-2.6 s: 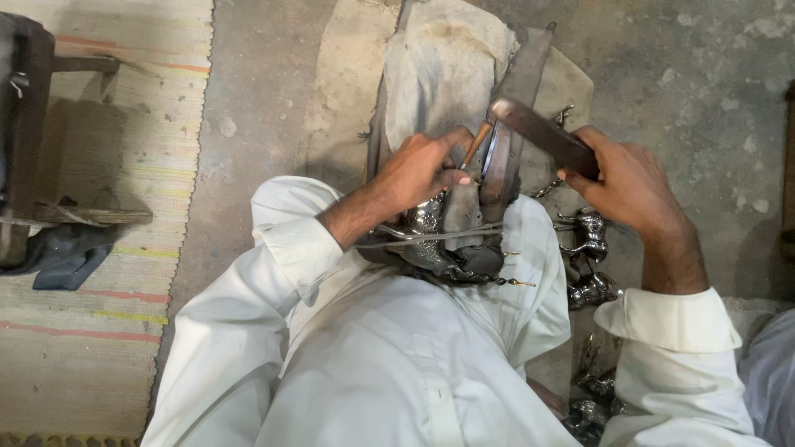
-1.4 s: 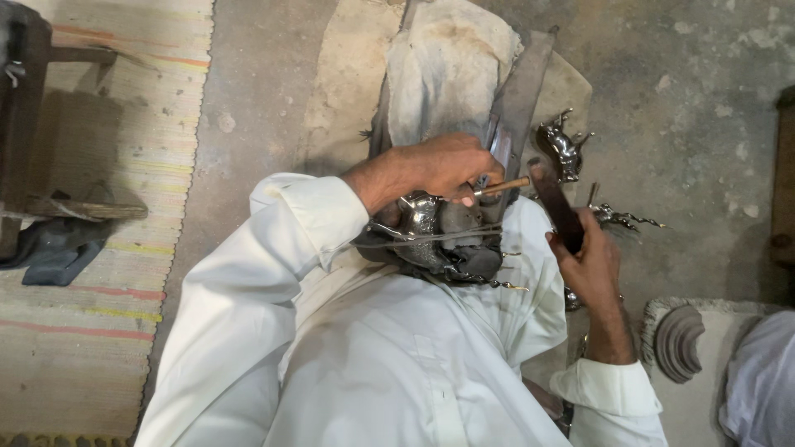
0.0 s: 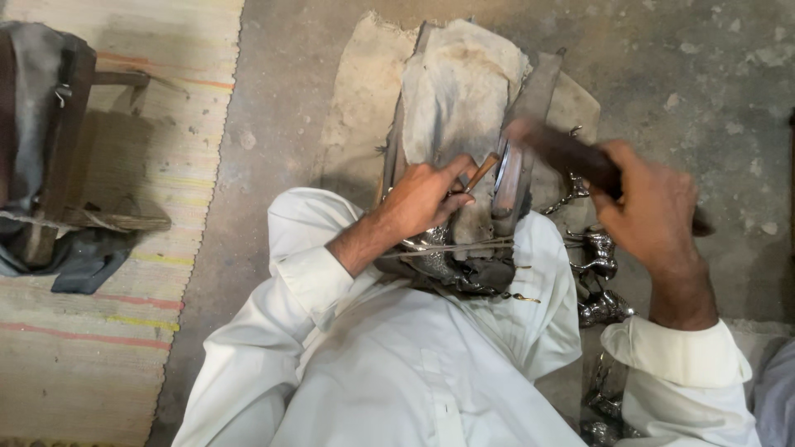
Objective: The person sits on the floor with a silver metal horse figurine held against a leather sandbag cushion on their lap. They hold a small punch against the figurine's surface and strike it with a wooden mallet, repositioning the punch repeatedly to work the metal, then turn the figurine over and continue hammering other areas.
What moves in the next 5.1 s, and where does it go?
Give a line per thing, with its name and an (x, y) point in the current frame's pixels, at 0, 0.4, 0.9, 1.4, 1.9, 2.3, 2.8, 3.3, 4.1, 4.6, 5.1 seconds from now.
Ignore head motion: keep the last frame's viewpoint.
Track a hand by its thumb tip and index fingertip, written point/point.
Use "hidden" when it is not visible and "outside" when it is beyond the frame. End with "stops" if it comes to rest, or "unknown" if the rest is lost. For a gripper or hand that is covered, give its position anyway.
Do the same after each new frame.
small wooden-handled punch: (479, 174) (474, 171) (491, 177) (502, 189) (509, 199) (509, 207) (505, 200) (510, 212) (493, 187) (487, 185) (458, 180)
dark wooden stick mallet: (602, 171) (586, 182) (561, 198) (579, 207) (588, 226) (568, 240) (595, 237) (581, 244) (616, 220) (597, 205) (622, 156)
left hand: (468, 202)/(467, 175) (470, 198)/(466, 172) (480, 205)/(484, 173) (482, 210)/(498, 182) (480, 220)/(496, 200) (479, 225)/(499, 205) (478, 224)/(499, 196) (476, 227)/(497, 209) (472, 211)/(486, 182) (470, 207)/(477, 183) (459, 202)/(459, 177)
right hand: (594, 190)/(598, 152) (579, 200)/(582, 168) (552, 229)/(570, 201) (579, 231)/(589, 207) (564, 243)/(584, 233) (550, 253)/(571, 248) (557, 245)/(580, 233) (561, 255)/(579, 241) (576, 231)/(602, 216) (595, 221)/(599, 197) (589, 180)/(622, 173)

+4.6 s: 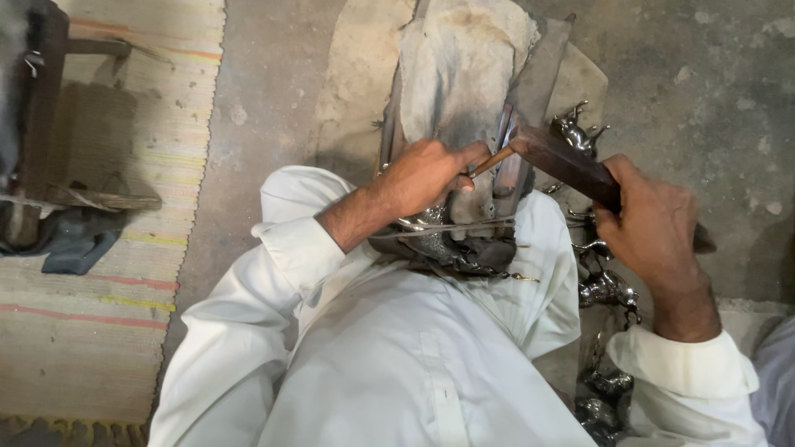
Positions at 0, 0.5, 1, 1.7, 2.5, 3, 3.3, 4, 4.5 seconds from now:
small wooden-handled punch: (489, 163) (460, 158) (444, 156) (439, 168) (435, 172) (491, 158) (499, 171) (510, 195) (484, 169)
dark wooden stick mallet: (602, 184) (631, 132) (585, 160) (589, 140) (586, 150) (561, 179) (598, 188) (578, 237) (565, 206)
left hand: (471, 186)/(479, 160) (461, 181)/(461, 154) (451, 184)/(441, 158) (451, 182)/(433, 172) (452, 184)/(431, 177) (479, 187)/(487, 159) (472, 185)/(499, 160) (478, 204)/(498, 187) (467, 194)/(477, 167)
right hand: (599, 200)/(605, 176) (595, 157)/(631, 150) (577, 162)/(578, 140) (575, 164)/(573, 129) (575, 172)/(569, 133) (545, 208)/(560, 183) (565, 205)/(589, 191) (558, 232)/(572, 221) (553, 224)/(571, 216)

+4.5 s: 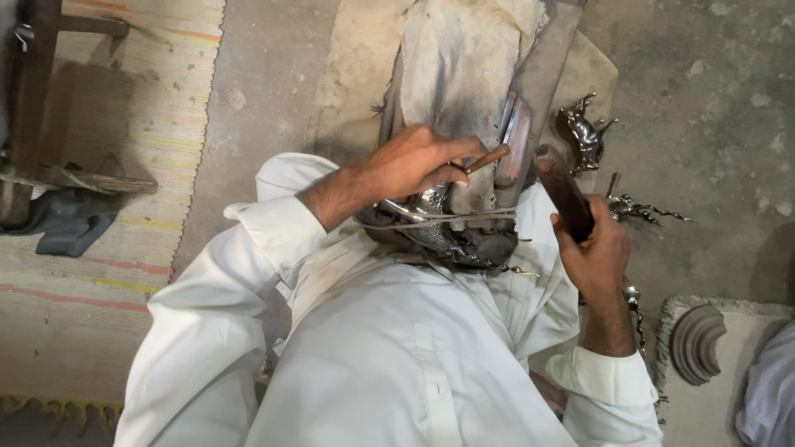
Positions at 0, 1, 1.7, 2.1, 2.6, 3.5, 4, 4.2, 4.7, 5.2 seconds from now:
small wooden-handled punch: (486, 160) (428, 157) (416, 156) (422, 163) (479, 159) (445, 156) (427, 148) (436, 158) (446, 142) (478, 155)
dark wooden stick mallet: (568, 201) (609, 125) (599, 100) (587, 100) (590, 142) (613, 147) (583, 84) (600, 112) (608, 150) (614, 159)
left hand: (467, 185)/(478, 158) (449, 173)/(432, 164) (440, 168)/(422, 161) (445, 172)/(430, 166) (466, 181)/(471, 155) (453, 174)/(438, 160) (443, 167)/(426, 155) (448, 172)/(434, 163) (454, 165)/(449, 138) (455, 175)/(466, 155)
right hand: (555, 219)/(574, 211) (585, 136)/(570, 111) (570, 117)/(551, 87) (542, 112)/(526, 95) (586, 159)/(593, 128) (598, 166)/(585, 130) (582, 97)/(592, 54) (581, 116)/(563, 98) (602, 168)/(598, 133) (611, 174)/(617, 145)

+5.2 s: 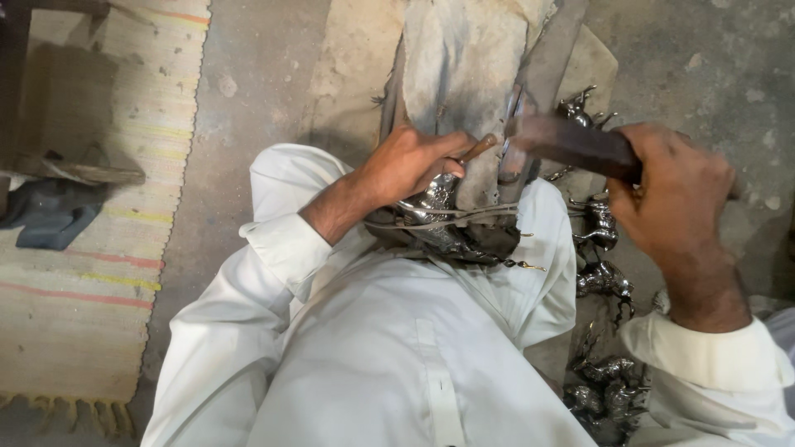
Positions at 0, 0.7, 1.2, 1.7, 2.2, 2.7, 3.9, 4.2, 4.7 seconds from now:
small wooden-handled punch: (478, 149) (421, 126) (438, 126) (462, 130) (479, 140) (468, 129) (377, 123) (416, 121) (470, 133)
dark wooden stick mallet: (615, 155) (595, 97) (603, 74) (620, 118) (594, 140) (613, 114) (568, 241) (568, 230) (574, 186)
left hand: (455, 169)/(466, 148) (441, 152)/(427, 133) (448, 155)/(433, 129) (459, 161)/(454, 138) (467, 168)/(474, 141) (460, 161)/(461, 133) (397, 155)/(391, 129) (433, 155)/(426, 131) (468, 159)/(458, 135)
right hand: (611, 170)/(618, 141) (591, 108)/(608, 74) (575, 102)/(549, 58) (608, 138)/(598, 100) (585, 163)/(603, 132) (609, 131)/(618, 93) (541, 243)/(542, 235) (539, 238)/(545, 227) (550, 205)/(568, 190)

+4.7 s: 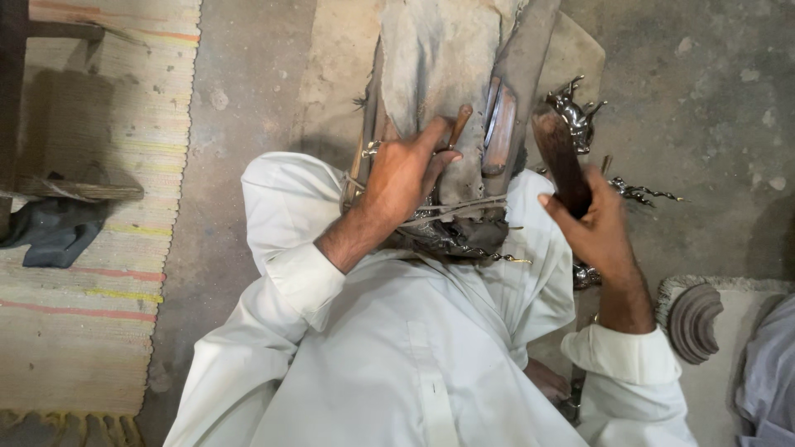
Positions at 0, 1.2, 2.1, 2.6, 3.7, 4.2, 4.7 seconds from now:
small wooden-handled punch: (457, 129) (492, 143) (494, 156) (480, 149) (471, 148) (497, 156) (487, 151)
dark wooden stick mallet: (568, 178) (602, 151) (635, 136) (616, 157) (586, 157) (612, 176) (597, 183)
left hand: (457, 156)/(445, 133) (461, 164)/(474, 136) (467, 170)/(482, 145) (444, 166)/(462, 147) (463, 172)/(459, 148) (460, 167)/(486, 145) (452, 164)/(474, 145)
right hand: (544, 198)/(562, 182) (597, 179)/(603, 156) (586, 177)/(612, 164) (614, 171)/(619, 135) (581, 167)/(595, 148) (606, 184)/(615, 168) (592, 198)/(606, 173)

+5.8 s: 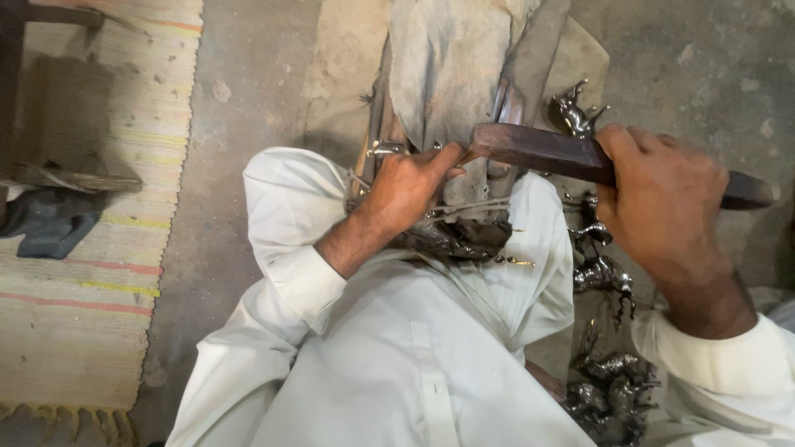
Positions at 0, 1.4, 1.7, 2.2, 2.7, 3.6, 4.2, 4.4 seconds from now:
small wooden-handled punch: (465, 159) (457, 146) (473, 168) (497, 164) (498, 160) (477, 168) (447, 165) (440, 164)
dark wooden stick mallet: (617, 165) (571, 186) (614, 177) (596, 199) (588, 200) (606, 193) (605, 167) (579, 144)
left hand: (448, 173)/(454, 156) (460, 172)/(454, 148) (450, 177)/(467, 158) (461, 177)/(487, 155) (459, 168)/(488, 149) (445, 172)/(469, 156) (442, 176)/(437, 155) (448, 175)/(435, 164)
right hand: (603, 179)/(608, 148) (561, 204)/(577, 178) (591, 188)/(607, 168) (594, 215)/(607, 190) (585, 218)/(602, 195) (604, 204)/(608, 176) (578, 164)/(571, 141) (579, 165)/(571, 127)

